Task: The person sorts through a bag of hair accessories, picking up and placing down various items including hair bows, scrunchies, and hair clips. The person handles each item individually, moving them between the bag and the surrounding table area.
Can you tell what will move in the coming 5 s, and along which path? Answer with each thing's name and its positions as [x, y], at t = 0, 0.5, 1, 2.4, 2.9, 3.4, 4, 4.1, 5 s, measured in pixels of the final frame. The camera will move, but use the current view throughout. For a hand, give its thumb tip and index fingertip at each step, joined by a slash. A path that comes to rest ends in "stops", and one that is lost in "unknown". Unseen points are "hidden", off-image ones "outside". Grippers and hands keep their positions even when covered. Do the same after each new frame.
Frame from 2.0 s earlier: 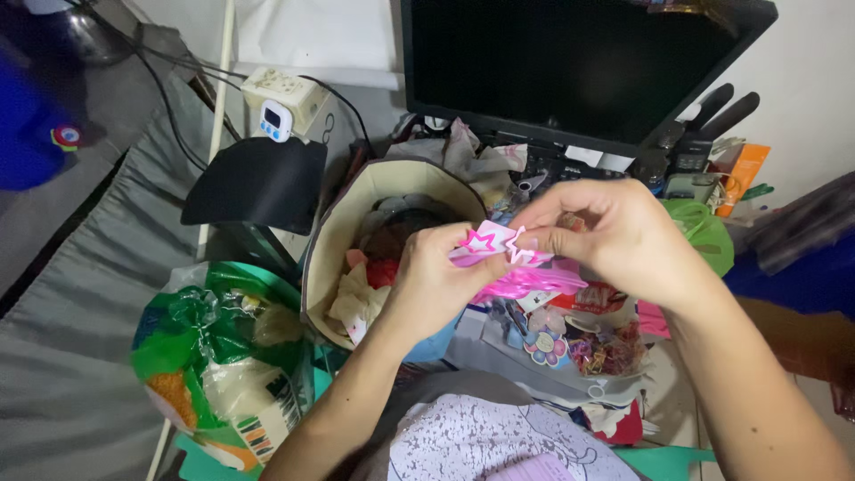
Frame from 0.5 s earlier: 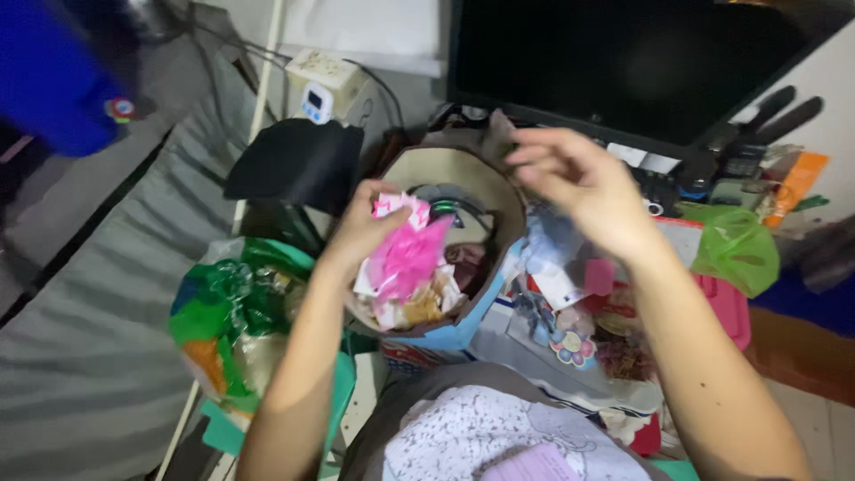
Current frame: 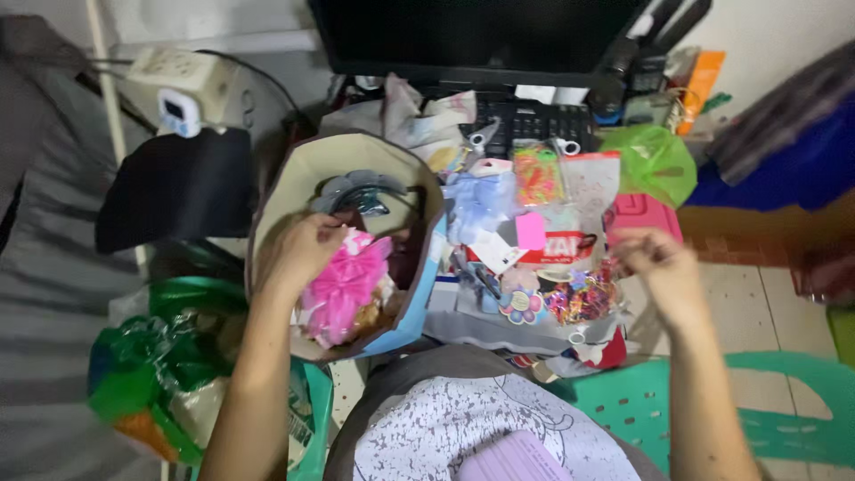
light blue tulle bows on display card: [481, 200] [481, 200] [480, 207] [528, 209] [545, 284] [546, 276] [549, 281] [544, 281] [495, 235]
small blue star hair clip: [578, 279] [577, 276] [576, 278] [585, 274] [585, 244] [578, 232] [619, 180] [603, 208] [521, 318]
left hand: [344, 231]/[333, 226] [438, 198]/[438, 184] [474, 168]/[472, 154] [514, 179]/[510, 153] [569, 251]/[561, 241] [561, 249]/[558, 233] [537, 234]/[540, 218] [538, 233]/[545, 215] [479, 196]/[480, 181]
right hand: [624, 248]/[617, 235] [575, 289]/[580, 271] [580, 285]/[586, 270] [593, 284]/[594, 274] [572, 260]/[586, 247] [583, 235]/[584, 231] [618, 187]/[609, 170] [611, 190]/[617, 177] [526, 331]/[527, 306]

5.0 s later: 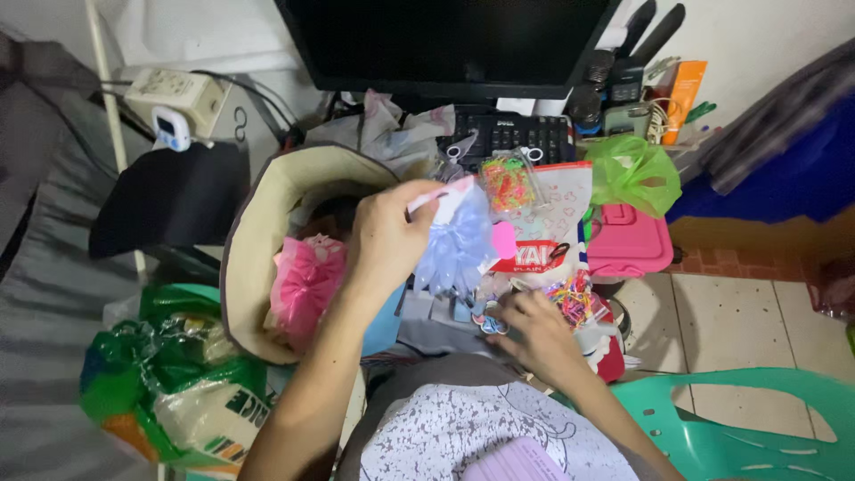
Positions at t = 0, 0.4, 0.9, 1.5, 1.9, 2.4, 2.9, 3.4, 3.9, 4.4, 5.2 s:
light blue tulle bows on display card: [454, 240] [477, 252] [501, 286] [494, 278] [480, 281] [475, 233] [448, 236] [446, 209] [516, 173] [520, 205] [530, 198]
small blue star hair clip: [490, 325] [506, 288] [533, 229] [508, 206] [499, 234] [480, 179] [465, 185] [466, 158] [512, 106] [512, 161] hidden
white card with pink star clips: hidden hidden hidden hidden hidden hidden hidden hidden [438, 252] [438, 252] [428, 221]
left hand: [434, 202]/[437, 187] [459, 215]/[469, 197] [502, 247]/[507, 235] [486, 234]/[487, 224] [480, 234]/[482, 229] [492, 198]/[466, 188] [471, 207]/[451, 197] [449, 158]/[445, 152] [422, 154]/[407, 117] [380, 225]/[384, 214] [333, 236]/[328, 207]
right hand: [495, 338]/[496, 312] [503, 326]/[503, 316] [554, 229]/[547, 218] [518, 214]/[515, 182] [515, 237]/[510, 225] [501, 178]/[493, 163] [478, 181]/[471, 180] [483, 156]/[477, 150] [525, 127]/[521, 95] [524, 163]/[517, 152] [457, 204]/[456, 168]

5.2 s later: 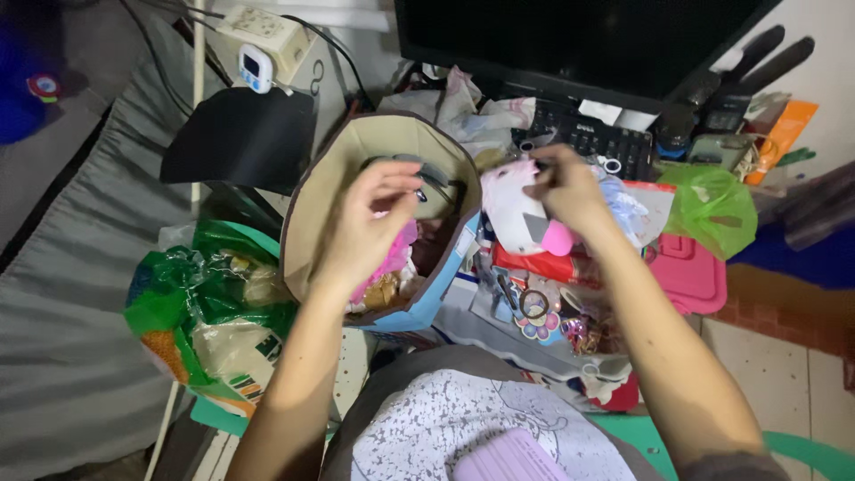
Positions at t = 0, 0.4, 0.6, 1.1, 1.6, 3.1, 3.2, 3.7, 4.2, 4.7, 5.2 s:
pink bows on display card: [394, 254] [394, 254] [394, 254] [394, 254] [394, 254] [327, 169] [329, 172] [299, 152] [257, 98] [237, 86] [234, 88]
white card with pink star clips: [513, 204] [535, 180] [547, 170] [474, 149] [248, 139] [294, 192] [295, 193] [257, 171] [242, 145] [240, 141] [253, 155]
left hand: [412, 200]/[413, 170] [494, 191]/[473, 144] [528, 182]/[529, 160] [459, 161]/[461, 149] [308, 186]/[301, 161] [359, 218]/[363, 192] [359, 216]/[361, 192] [332, 197]/[337, 174] [327, 167]/[332, 147] [335, 169]/[333, 157] [338, 171]/[336, 159]
right hand: [527, 195]/[534, 158] [565, 181]/[581, 137] [570, 175]/[592, 123] [496, 136]/[522, 91] [407, 127]/[392, 78] [362, 173]/[361, 159] [363, 176]/[362, 173] [401, 166]/[404, 156] [379, 183]/[384, 177] [379, 172]/[388, 166] [380, 183]/[383, 172]

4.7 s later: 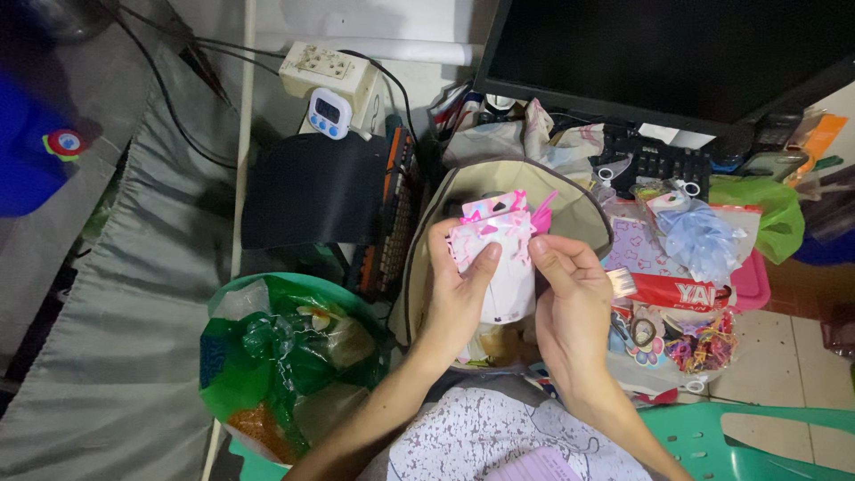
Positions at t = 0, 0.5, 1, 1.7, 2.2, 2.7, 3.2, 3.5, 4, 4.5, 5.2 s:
pink bows on display card: [514, 211] [512, 214] [456, 291] [456, 291] [456, 291] [464, 266] [491, 241] [504, 226] [481, 238] [412, 247] [380, 241]
white card with pink star clips: [497, 267] [492, 274] [509, 264] [467, 221] [369, 223] [383, 238] [390, 234] [427, 249] [406, 182] [347, 206] [333, 197]
card of cream, gold and red bows: [497, 343] [497, 343] [497, 343] [497, 343] [497, 343] [497, 343] [497, 343] [497, 343] [497, 343] [475, 320] [530, 239]
left hand: [494, 247]/[472, 226] [488, 245]/[465, 224] [532, 279]/[499, 227] [483, 222]/[474, 181] [365, 225]/[351, 180] [382, 246]/[367, 201] [390, 241]/[355, 183] [410, 226]/[422, 207] [441, 230]/[407, 192] [398, 221]/[338, 167] [380, 216]/[349, 175]
right hand: [542, 247]/[545, 238] [529, 254]/[526, 239] [551, 259]/[544, 249] [519, 248]/[516, 204] [467, 297]/[458, 239] [497, 244]/[515, 202] [536, 218]/[532, 190] [563, 199]/[566, 159] [502, 224]/[497, 197] [495, 308]/[484, 256] [575, 229]/[567, 191]

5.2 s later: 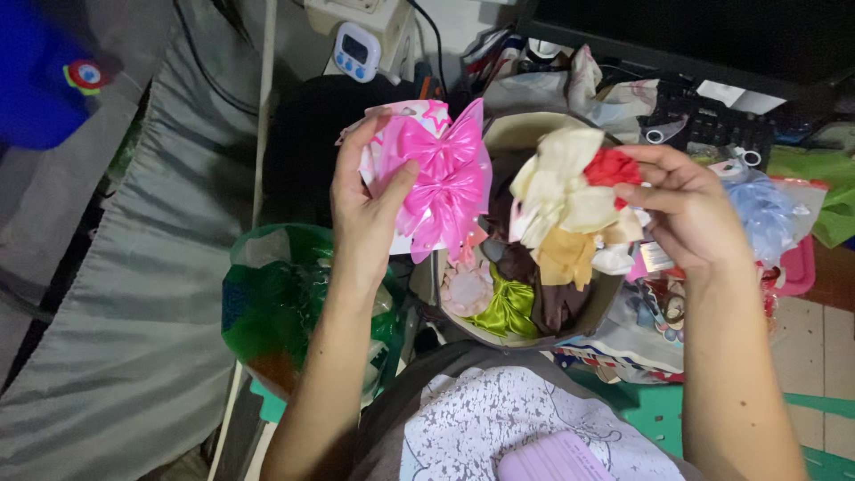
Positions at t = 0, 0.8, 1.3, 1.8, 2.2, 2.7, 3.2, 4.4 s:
pink bows on display card: [436, 180] [408, 151] [478, 181] [501, 202] [456, 238] [402, 240] [381, 217] [507, 263]
white card with pink star clips: [367, 140] [344, 103] [432, 135] [463, 164] [410, 221] [326, 244] [283, 207] hidden
card of cream, gold and red bows: [574, 203] [502, 267] [511, 271] [511, 271] [511, 271] [511, 271] [495, 260] [563, 166]
small blue satin bow clip: hidden [677, 301] [686, 280] [695, 263] [700, 250] [764, 201] hidden [683, 203]
left hand: [417, 166]/[387, 116] [361, 148]/[325, 114] [428, 177]/[398, 143] [457, 201]/[429, 174] [426, 245]/[387, 224] [378, 247]/[332, 229] [359, 220]/[310, 193] [545, 196]/[530, 157]
right hand: [627, 194]/[623, 151] [530, 245]/[509, 213] [628, 260]/[631, 232] [660, 315]/[666, 299] [712, 272]/[717, 272] [776, 213]/[770, 194] [514, 238]/[500, 200] [711, 171]/[728, 124]

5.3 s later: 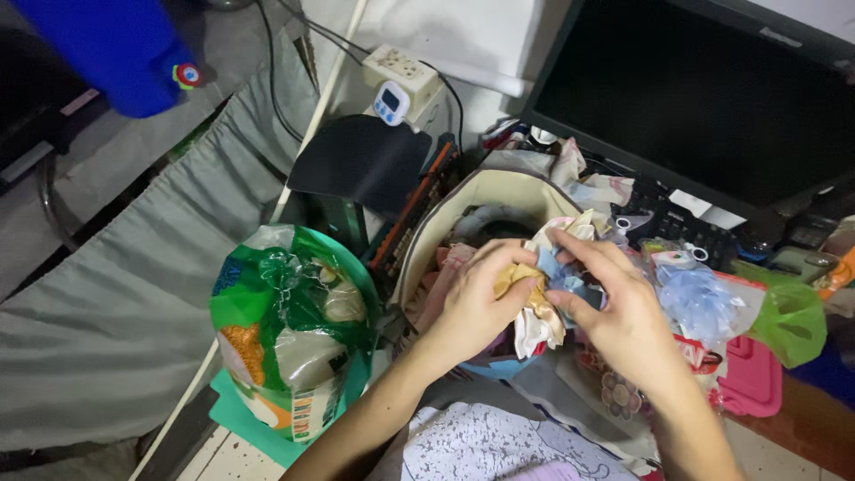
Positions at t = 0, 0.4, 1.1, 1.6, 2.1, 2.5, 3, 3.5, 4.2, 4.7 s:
pink bows on display card: [469, 322] [469, 322] [469, 322] [469, 322] [469, 322] [469, 322] [477, 262] [469, 256] [457, 249] [457, 249]
card of cream, gold and red bows: [541, 283] [505, 267] [492, 249] [493, 263] [467, 173] [572, 225] [450, 314] [440, 317] stops
small blue satin bow clip: [561, 267] [556, 254] [561, 212] [502, 227] [411, 128] [530, 194] [418, 311] [423, 312] hidden hidden
pink square comb clip: [587, 335] [587, 335] [587, 335] [587, 335] [587, 335] [587, 335] [587, 335] [587, 335] [573, 335] [601, 277]
left hand: [532, 282]/[532, 261] [497, 266]/[493, 240] [466, 228]/[469, 216] [472, 232]/[472, 225] [404, 163]/[408, 159] [454, 178]/[462, 164] [467, 265]/[476, 263] [461, 268]/[480, 257] [501, 298]/[516, 293] [612, 284]/[608, 247]
right hand: [550, 300]/[557, 238] [551, 272]/[551, 238] [589, 214]/[597, 203] [497, 221]/[514, 207] [504, 140]/[548, 68] [577, 226]/[588, 179] [446, 314]/[452, 265] [479, 311]/[474, 264] [589, 343]/[581, 317] [625, 289]/[625, 274]

